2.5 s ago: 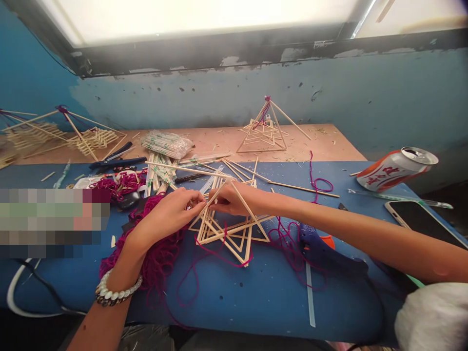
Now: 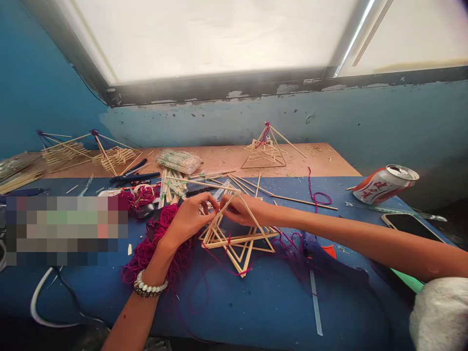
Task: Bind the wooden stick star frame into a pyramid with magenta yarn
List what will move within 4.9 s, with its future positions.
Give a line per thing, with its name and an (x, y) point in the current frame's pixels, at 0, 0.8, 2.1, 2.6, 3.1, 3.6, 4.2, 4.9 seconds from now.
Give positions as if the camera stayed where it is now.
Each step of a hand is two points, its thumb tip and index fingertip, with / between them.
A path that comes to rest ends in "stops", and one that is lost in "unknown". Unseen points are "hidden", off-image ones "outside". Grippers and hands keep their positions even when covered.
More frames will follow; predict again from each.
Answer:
left hand: (220, 210)/(218, 210) (218, 208)/(219, 209) (212, 208)/(211, 211) (213, 207)/(213, 209) (221, 209)/(220, 213) (222, 209)/(221, 213) (224, 214)/(227, 218) (223, 212)/(225, 219)
right hand: (224, 213)/(222, 211) (216, 208)/(223, 209) (241, 217)/(242, 220) (238, 218)/(238, 220) (231, 220)/(238, 221) (234, 223)/(240, 223) (222, 213)/(228, 218) (227, 209)/(225, 219)

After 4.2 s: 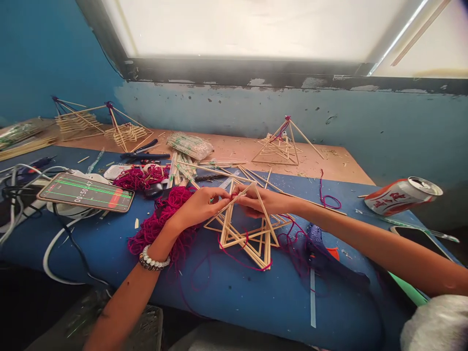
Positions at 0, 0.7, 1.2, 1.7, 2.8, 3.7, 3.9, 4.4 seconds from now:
left hand: (233, 201)/(235, 206) (233, 199)/(233, 207) (232, 199)/(229, 200) (228, 199)/(225, 198) (227, 191)/(227, 192) (225, 197)/(225, 196) (228, 198)/(223, 195) (229, 200)/(229, 198)
right hand: (233, 200)/(237, 206) (238, 197)/(234, 206) (238, 209)/(239, 220) (233, 197)/(229, 204) (227, 197)/(230, 200) stops

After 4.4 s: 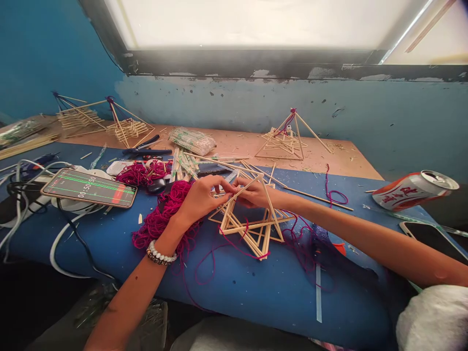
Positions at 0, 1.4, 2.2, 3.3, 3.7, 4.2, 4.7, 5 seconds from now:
left hand: (233, 194)/(233, 193) (221, 187)/(221, 188) (231, 195)/(227, 198) (234, 189)/(229, 194) (234, 191)/(230, 195) (236, 194)/(231, 198) (232, 193)/(227, 196) (229, 198)/(226, 197)
right hand: (231, 190)/(235, 196) (264, 203)/(268, 211) (235, 201)/(234, 203) (237, 195)/(234, 197) (235, 193)/(236, 198) (233, 192)/(235, 193) (233, 198)/(236, 201) (234, 202)/(235, 203)

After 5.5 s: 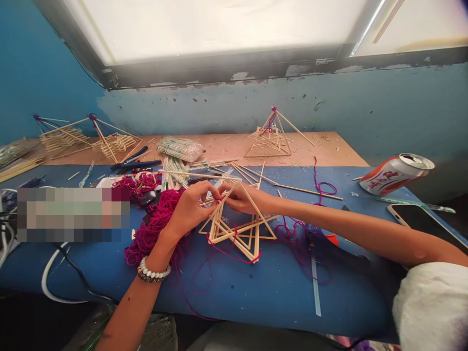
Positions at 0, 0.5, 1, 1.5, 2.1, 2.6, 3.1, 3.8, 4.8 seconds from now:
short magenta yarn strand: (222, 198) (220, 197) (219, 197) (221, 196) (219, 201) (221, 202) (228, 198) (319, 194) (322, 208)
left hand: (218, 201)/(218, 201) (219, 200)/(217, 198) (217, 200)/(218, 199) (217, 198)/(215, 197) (216, 201)/(213, 201) (215, 200)/(215, 201) (208, 198)/(212, 200) (142, 178)/(147, 193) (216, 183)/(215, 184)
right hand: (222, 200)/(221, 202) (220, 201)/(224, 201) (218, 202)/(219, 199) (220, 199)/(222, 200) (229, 210)/(230, 211) (234, 211)/(234, 212) (245, 198)/(244, 208) (348, 198)/(342, 192) (334, 210)/(325, 209)

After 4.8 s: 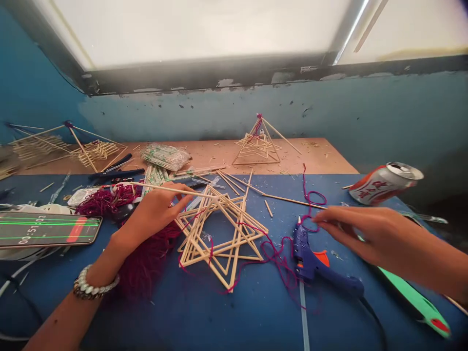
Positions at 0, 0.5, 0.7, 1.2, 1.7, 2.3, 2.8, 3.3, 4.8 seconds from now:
long magenta yarn strand: (312, 198) (312, 198) (312, 198) (312, 198) (308, 196) (333, 188) (258, 193) (221, 193) (251, 187)
left hand: (194, 197)/(195, 197) (201, 197)/(204, 197) (199, 199)/(204, 195) (203, 206)/(209, 198) (195, 199)/(201, 195) (191, 195)/(199, 193) (193, 194)/(198, 194) (201, 201)/(204, 201) (209, 211)/(210, 207)
right hand: (320, 228)/(311, 226) (331, 244)/(312, 227) (327, 255)/(307, 236) (327, 237)/(317, 227) (308, 216)/(302, 214) (365, 165)/(372, 169) (234, 181)/(234, 181) (209, 194)/(215, 197) (215, 202)/(217, 208)

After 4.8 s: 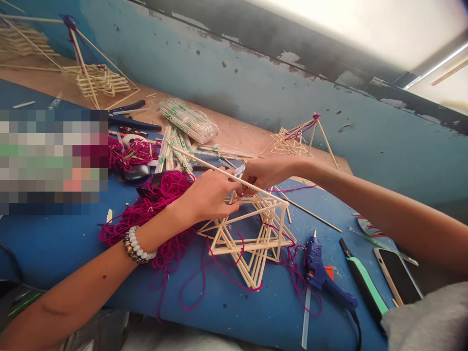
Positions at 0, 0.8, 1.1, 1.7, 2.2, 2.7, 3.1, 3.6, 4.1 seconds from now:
left hand: (241, 201)/(240, 196) (240, 196)/(239, 195) (238, 198)/(240, 193) (238, 201)/(240, 194) (248, 202)/(245, 188) (247, 193)/(242, 193) (248, 182)/(245, 184) (246, 176)/(250, 173) (247, 165)/(243, 158)
right hand: (250, 194)/(247, 200) (249, 196)/(251, 201) (255, 188)/(255, 191) (250, 191)/(248, 195) (250, 195)/(255, 196) (249, 189)/(252, 197) (256, 188)/(253, 192) (267, 167)/(261, 171) (243, 180)/(249, 186)

